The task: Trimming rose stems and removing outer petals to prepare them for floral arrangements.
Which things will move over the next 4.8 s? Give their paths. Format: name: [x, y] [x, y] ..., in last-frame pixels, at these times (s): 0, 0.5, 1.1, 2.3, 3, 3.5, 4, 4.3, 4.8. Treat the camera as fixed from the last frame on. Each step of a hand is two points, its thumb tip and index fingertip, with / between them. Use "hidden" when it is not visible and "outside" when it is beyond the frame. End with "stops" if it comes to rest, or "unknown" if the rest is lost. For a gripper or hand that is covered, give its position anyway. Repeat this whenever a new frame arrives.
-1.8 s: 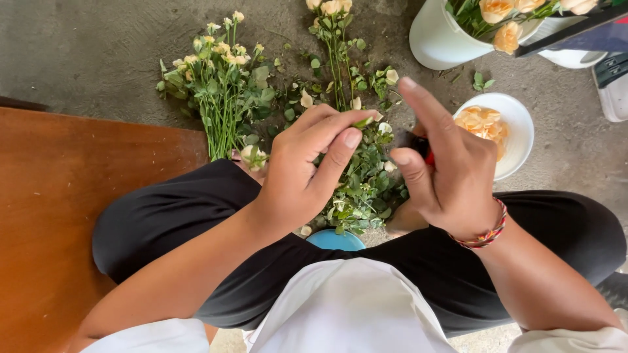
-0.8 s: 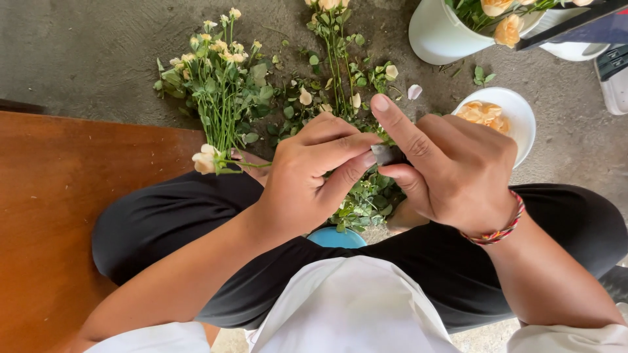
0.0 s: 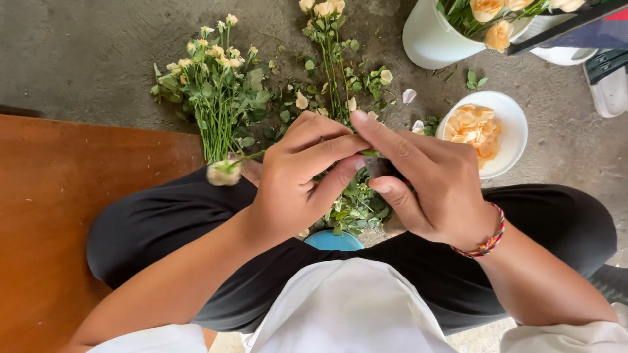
red and black utility knife: [381, 169] [379, 170] [415, 128] [436, 120] [439, 92] [440, 81] [344, 64] [352, 62] [352, 78]
peach rose with bare stem: [257, 155] [253, 158] [263, 133] [397, 72] hidden hidden hidden hidden hidden
left hand: [355, 152]/[366, 141] [354, 155]/[364, 145] [399, 242]/[399, 232] [342, 160]/[345, 156] [323, 197]/[324, 202] [396, 225]/[380, 211] [359, 177]/[358, 181] [361, 156]/[368, 175] [363, 151]/[358, 155]
right hand: [380, 183]/[364, 120] [380, 183]/[362, 122] [377, 118]/[396, 145] [393, 110]/[401, 100] unknown

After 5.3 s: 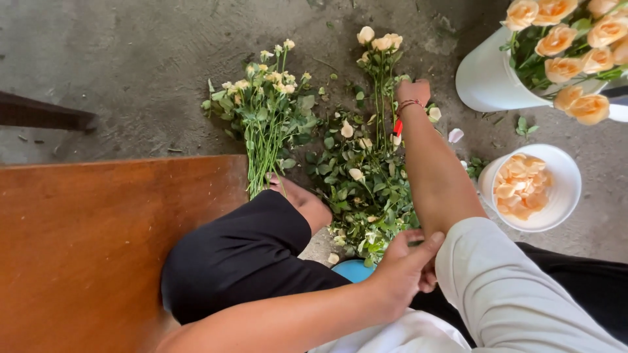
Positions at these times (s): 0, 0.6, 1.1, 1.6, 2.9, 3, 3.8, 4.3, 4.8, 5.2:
red and black utility knife: [398, 126] [391, 142] [419, 163] [492, 246] [497, 251] [496, 252] [493, 259] [510, 254] [504, 255] [484, 257]
peach rose with leafy stem: hidden [384, 99] [406, 98] [440, 145] [449, 164] [440, 164] [441, 165] [478, 166] [463, 164] [423, 173]
left hand: [437, 233]/[424, 231] [397, 211]/[395, 227] [397, 195]/[395, 198] [449, 231]/[440, 217] [436, 215]/[436, 213] [437, 218]/[434, 214] [450, 224]/[452, 237] [442, 229]/[438, 236] [438, 220]/[439, 213] [430, 193]/[424, 183]
right hand: [407, 87]/[412, 84] [382, 109]/[392, 105] [401, 127]/[405, 121] [450, 228]/[450, 213] [458, 234]/[458, 228] [457, 234]/[456, 228] [449, 249]/[453, 248] [465, 239]/[465, 236] [458, 239]/[460, 234] [441, 244]/[446, 237]

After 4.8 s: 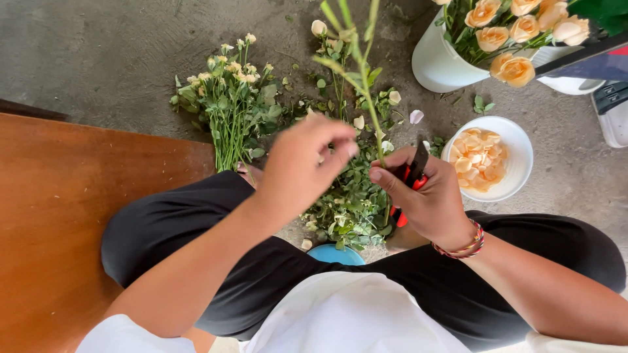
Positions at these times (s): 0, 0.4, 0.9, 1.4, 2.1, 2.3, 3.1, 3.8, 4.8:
red and black utility knife: [413, 180] [397, 184] [403, 181] [395, 186] [414, 166] [429, 160] [407, 152] [388, 157] [367, 151]
peach rose with leafy stem: [369, 98] [330, 106] [348, 101] [317, 111] [315, 103] [345, 119] [369, 116] [344, 120] [357, 137]
left hand: [348, 150]/[350, 144] [330, 118]/[331, 115] [337, 137]/[343, 141] [291, 96]/[291, 87] [316, 116]/[317, 102] [337, 137]/[341, 120] [353, 151]/[353, 136] [329, 132]/[335, 133] [347, 152]/[350, 152]
right hand: [373, 170]/[376, 167] [359, 177]/[363, 170] [366, 172]/[370, 170] [357, 183]/[367, 179] [381, 160]/[383, 141] [390, 150]/[400, 131] [374, 136]/[376, 138] [374, 154]/[361, 136] [362, 163]/[364, 136]

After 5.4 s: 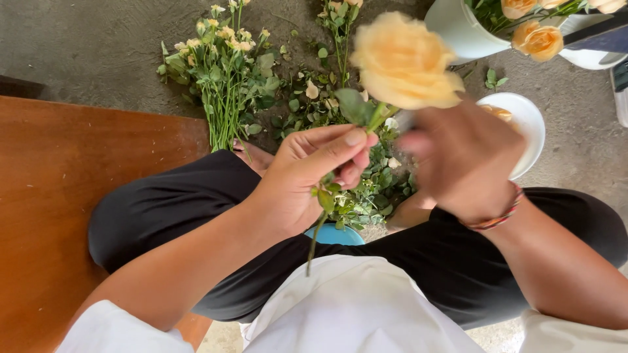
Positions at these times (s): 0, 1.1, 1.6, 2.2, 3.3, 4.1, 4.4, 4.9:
red and black utility knife: [406, 122] [376, 136] [390, 127] [375, 142] [449, 72] [422, 135] [449, 133] [483, 118]
peach rose with leafy stem: [371, 126] [365, 120] [363, 122] [367, 124] [355, 117] [366, 121] [362, 119] [374, 123]
left hand: [356, 145]/[370, 144] [352, 138]/[354, 135] [353, 135]/[361, 134] [356, 138]/[355, 138] [346, 132]/[356, 131] [359, 136]/[354, 139] [357, 132]/[349, 134] [359, 136]/[359, 133]
right hand: [427, 133]/[421, 107] [376, 150]/[371, 121] [387, 140]/[383, 116] [376, 155]/[373, 126] [454, 91]/[436, 58] [382, 120]/[379, 114] [412, 115]/[426, 89] [436, 103]/[448, 77]

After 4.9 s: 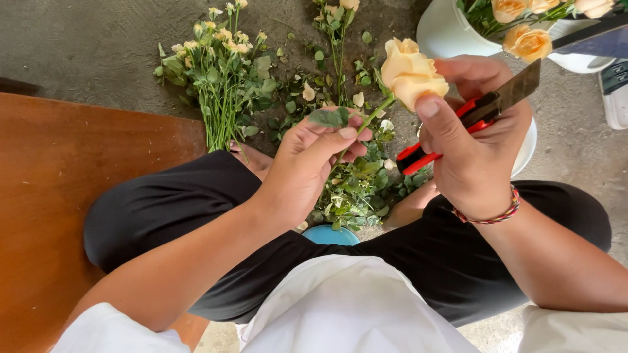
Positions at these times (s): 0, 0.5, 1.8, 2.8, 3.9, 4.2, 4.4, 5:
red and black utility knife: [473, 115] [473, 122] [365, 133] [473, 115] [450, 173] [443, 176] [441, 174] [452, 176]
peach rose with leafy stem: [369, 120] [369, 113] [364, 116] [357, 109] [358, 117] [360, 119] [358, 118] [353, 116]
left hand: [354, 133]/[354, 131] [357, 135]/[359, 116] [351, 137]/[351, 124] [343, 127]/[350, 116] [347, 132]/[356, 119] [352, 134]/[361, 121] [348, 133]/[359, 117] [349, 128]/[360, 123]
right hand: [428, 99]/[439, 75] [511, 80]/[502, 59] [360, 143]/[370, 124] [435, 105]/[441, 62] [405, 140]/[410, 134] [393, 137]/[403, 133] [397, 136]/[405, 133] [410, 139]/[405, 136]

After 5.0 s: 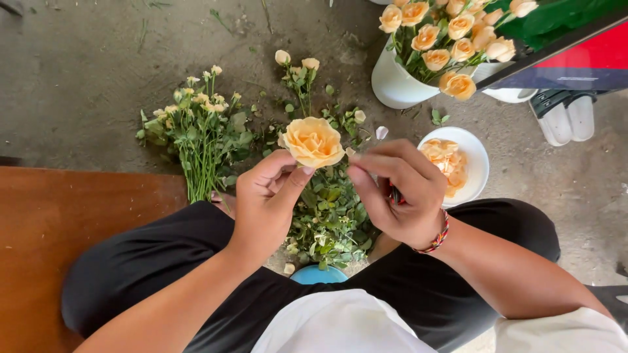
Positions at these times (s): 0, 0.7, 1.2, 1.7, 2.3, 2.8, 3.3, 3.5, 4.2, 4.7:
red and black utility knife: [394, 194] [385, 190] [382, 194] [368, 207] [383, 198] [377, 201] [385, 199] [374, 202] [390, 171] [467, 103]
peach rose with leafy stem: [312, 155] [309, 156] [302, 150] [310, 156] [299, 152] [304, 157] [296, 155] [298, 158] [294, 149] [291, 156]
small bunch of peach rose petals: [351, 154] [337, 162] [328, 171] [318, 177] [331, 161] [329, 168] [330, 162] [315, 181] [339, 157] [430, 105]
left hand: [310, 165]/[319, 160] [312, 163]/[324, 150] [302, 156]/[313, 142] [310, 164]/[318, 154] [295, 155]/[310, 140] [306, 160]/[321, 150] [291, 152]/[312, 154] [293, 155]/[313, 146] [292, 150]/[312, 144] [287, 153]/[302, 141]
right hand: [357, 168]/[353, 166] [357, 158]/[348, 159] [347, 166]/[336, 154] [342, 170]/[324, 171] [356, 161]/[337, 156] [346, 159]/[327, 166] [349, 159]/[334, 165] [335, 174]/[322, 156] [354, 152]/[348, 152] [440, 110]/[442, 109]

